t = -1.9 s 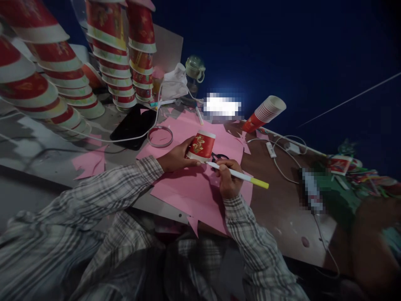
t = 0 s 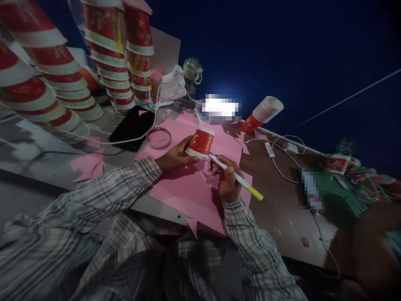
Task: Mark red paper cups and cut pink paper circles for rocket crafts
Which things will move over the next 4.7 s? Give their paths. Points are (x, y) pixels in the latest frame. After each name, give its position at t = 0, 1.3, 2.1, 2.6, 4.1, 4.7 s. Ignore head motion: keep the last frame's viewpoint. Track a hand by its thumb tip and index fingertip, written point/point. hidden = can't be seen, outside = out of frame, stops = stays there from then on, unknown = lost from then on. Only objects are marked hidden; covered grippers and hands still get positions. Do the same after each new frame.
white marker with yellow end: (236, 176) (237, 174) (236, 173) (240, 173) (242, 169) (232, 173)
right hand: (228, 167)/(217, 158) (220, 164)/(216, 163) (221, 163)/(217, 160) (225, 163)/(220, 160) (229, 160)/(224, 160) (224, 164)/(221, 151)

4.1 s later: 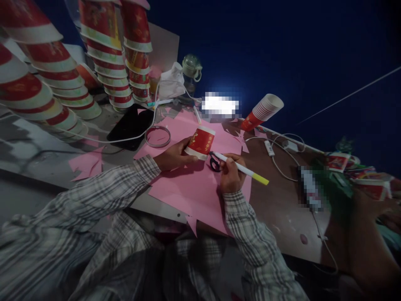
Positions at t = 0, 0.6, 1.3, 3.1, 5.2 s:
white marker with yellow end: (241, 168) (231, 172) (234, 172) (231, 175) hidden
right hand: (228, 158)/(224, 158) (223, 163)/(220, 150) (221, 161)/(216, 158) (219, 165)/(213, 159) unknown

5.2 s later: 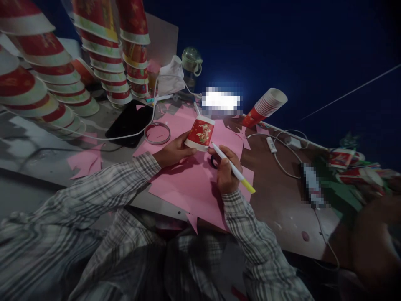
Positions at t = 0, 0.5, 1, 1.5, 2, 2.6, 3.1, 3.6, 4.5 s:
white marker with yellow end: hidden (231, 170) (237, 169) (238, 166) (234, 171) (231, 171) (235, 166) (236, 167) (237, 169)

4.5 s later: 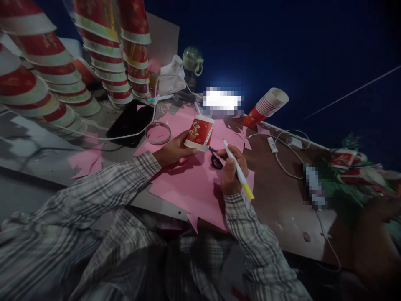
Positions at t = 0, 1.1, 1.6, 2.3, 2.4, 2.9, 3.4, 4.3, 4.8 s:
red paper cup: (199, 133) (194, 122) (190, 115) (198, 132) (199, 134) (203, 139) stops
white marker with yellow end: (238, 170) (233, 165) (217, 167) (236, 169) (238, 168) (234, 169) stops
left hand: (200, 152)/(199, 138) (193, 141)/(195, 127) (189, 133)/(191, 120) (197, 150)/(200, 132) (198, 153)/(200, 134) (199, 157)/(208, 135) stops
right hand: (228, 158)/(227, 146) (224, 156)/(227, 142) (204, 162)/(209, 145) (229, 163)/(229, 146) (234, 163)/(229, 146) (223, 163)/(222, 148) (223, 159)/(219, 148) (220, 160)/(216, 151) (224, 161)/(220, 151)

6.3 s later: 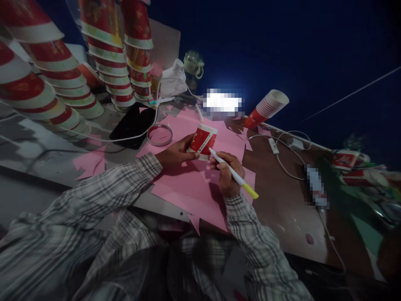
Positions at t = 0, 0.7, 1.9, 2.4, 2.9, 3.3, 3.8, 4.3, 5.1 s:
right hand: (222, 162)/(217, 153) (222, 162)/(220, 150) (221, 162)/(218, 151) (232, 159)/(231, 144) (223, 166)/(219, 149) (215, 166)/(212, 153) (219, 164)/(216, 151) (223, 162)/(221, 150) (222, 161)/(219, 150)

